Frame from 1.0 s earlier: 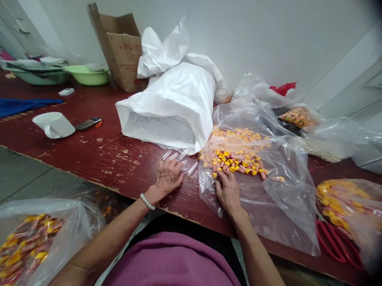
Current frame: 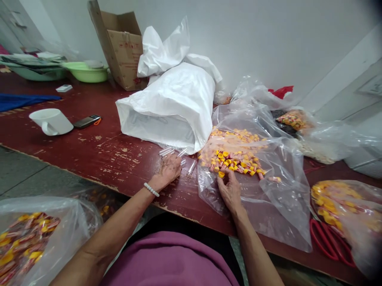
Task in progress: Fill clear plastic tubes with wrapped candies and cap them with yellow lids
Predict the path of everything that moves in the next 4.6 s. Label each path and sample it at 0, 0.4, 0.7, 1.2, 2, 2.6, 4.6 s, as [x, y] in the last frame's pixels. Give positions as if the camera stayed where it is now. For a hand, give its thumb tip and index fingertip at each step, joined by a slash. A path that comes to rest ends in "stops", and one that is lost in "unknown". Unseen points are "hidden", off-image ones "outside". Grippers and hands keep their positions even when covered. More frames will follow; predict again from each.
bunch of clear plastic tubes: [174, 161] [184, 181] [190, 185] [189, 184] [196, 185] [193, 186] hidden
wrapped candy with yellow lid: [221, 174] [208, 171] [204, 177] [196, 180] hidden hidden hidden
left hand: [180, 166]/[182, 166] [193, 186]/[196, 179] [200, 195]/[201, 186] [199, 189]/[201, 186] [201, 189]/[204, 186] [201, 191]/[201, 191] unknown
right hand: [219, 177]/[220, 172] [204, 174]/[208, 166] [202, 181]/[204, 173] [196, 190]/[197, 182] [212, 188]/[203, 180] [208, 205]/[195, 184] [219, 189]/[214, 182]

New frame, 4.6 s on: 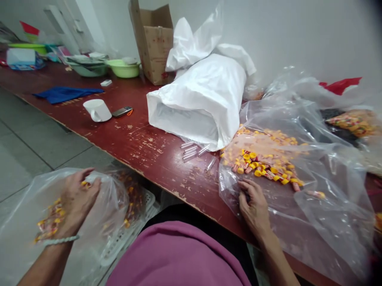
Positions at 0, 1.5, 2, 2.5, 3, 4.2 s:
bunch of clear plastic tubes: hidden [201, 167] [200, 165] [208, 174] [210, 180] [220, 187]
wrapped candy with yellow lid: hidden hidden hidden [250, 171] [222, 183] hidden
right hand: [243, 191]/[237, 183] [209, 172]/[208, 166] [249, 167]/[246, 164] [250, 172]/[249, 169] [229, 176]/[226, 170] [232, 195]/[221, 183]

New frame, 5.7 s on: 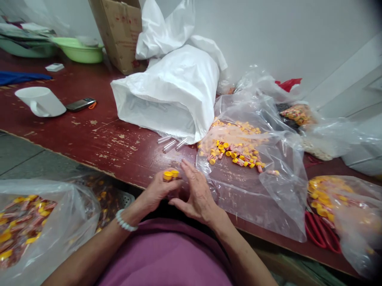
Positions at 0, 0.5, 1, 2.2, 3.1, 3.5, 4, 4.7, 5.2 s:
bunch of clear plastic tubes: hidden hidden hidden [180, 154] [190, 170] [193, 173] [196, 178] [182, 173] hidden
wrapped candy with yellow lid: hidden hidden hidden [231, 159] [194, 168] [197, 171] hidden hidden hidden
right hand: [174, 198]/[181, 164] [238, 162]/[243, 154] [231, 163]/[229, 159] [226, 160]/[229, 158] [233, 162]/[230, 157] [232, 164]/[231, 162] [209, 182]/[204, 171] [207, 184]/[202, 166] [237, 171]/[237, 163]

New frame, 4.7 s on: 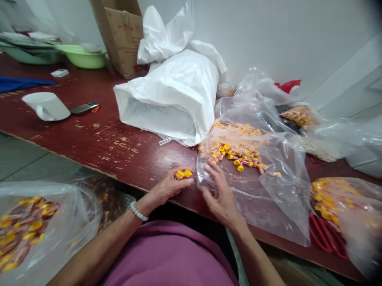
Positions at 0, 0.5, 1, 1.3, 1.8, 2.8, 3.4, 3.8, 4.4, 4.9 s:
bunch of clear plastic tubes: hidden hidden hidden hidden hidden hidden [189, 153] [182, 153] [190, 168] [194, 168]
right hand: [208, 186]/[203, 168] [239, 173]/[238, 165] [217, 161]/[211, 152] [182, 133]/[178, 128] [186, 124]/[190, 123] [190, 155]/[191, 141] [218, 168]/[214, 158] [220, 165]/[216, 163] [209, 166]/[205, 160] [217, 174]/[208, 162]

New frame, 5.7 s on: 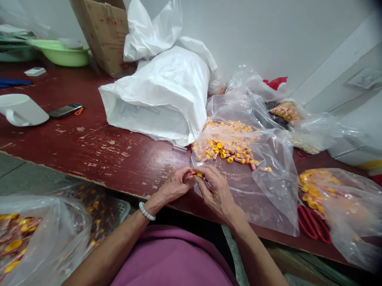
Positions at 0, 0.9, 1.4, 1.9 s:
bunch of clear plastic tubes: [190, 176] [195, 184] [192, 188] [183, 185]
left hand: [196, 179]/[196, 179] [200, 194]/[200, 192] [194, 194]/[197, 192] [187, 195]/[188, 190]
right hand: [198, 179]/[192, 171] [216, 154]/[204, 151] [194, 157]/[188, 152] [186, 154]/[182, 149]

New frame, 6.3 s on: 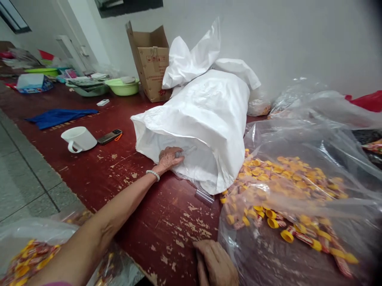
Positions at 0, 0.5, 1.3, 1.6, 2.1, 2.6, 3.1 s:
bunch of clear plastic tubes: [178, 154] [190, 193] [173, 204] [169, 204] [166, 199] [174, 190] [164, 195]
left hand: [182, 157]/[183, 152] [193, 194]/[194, 185] [163, 206]/[178, 198] [162, 206]/[174, 200] [164, 202]/[171, 197] [180, 194]/[172, 188] [170, 200]/[167, 192]

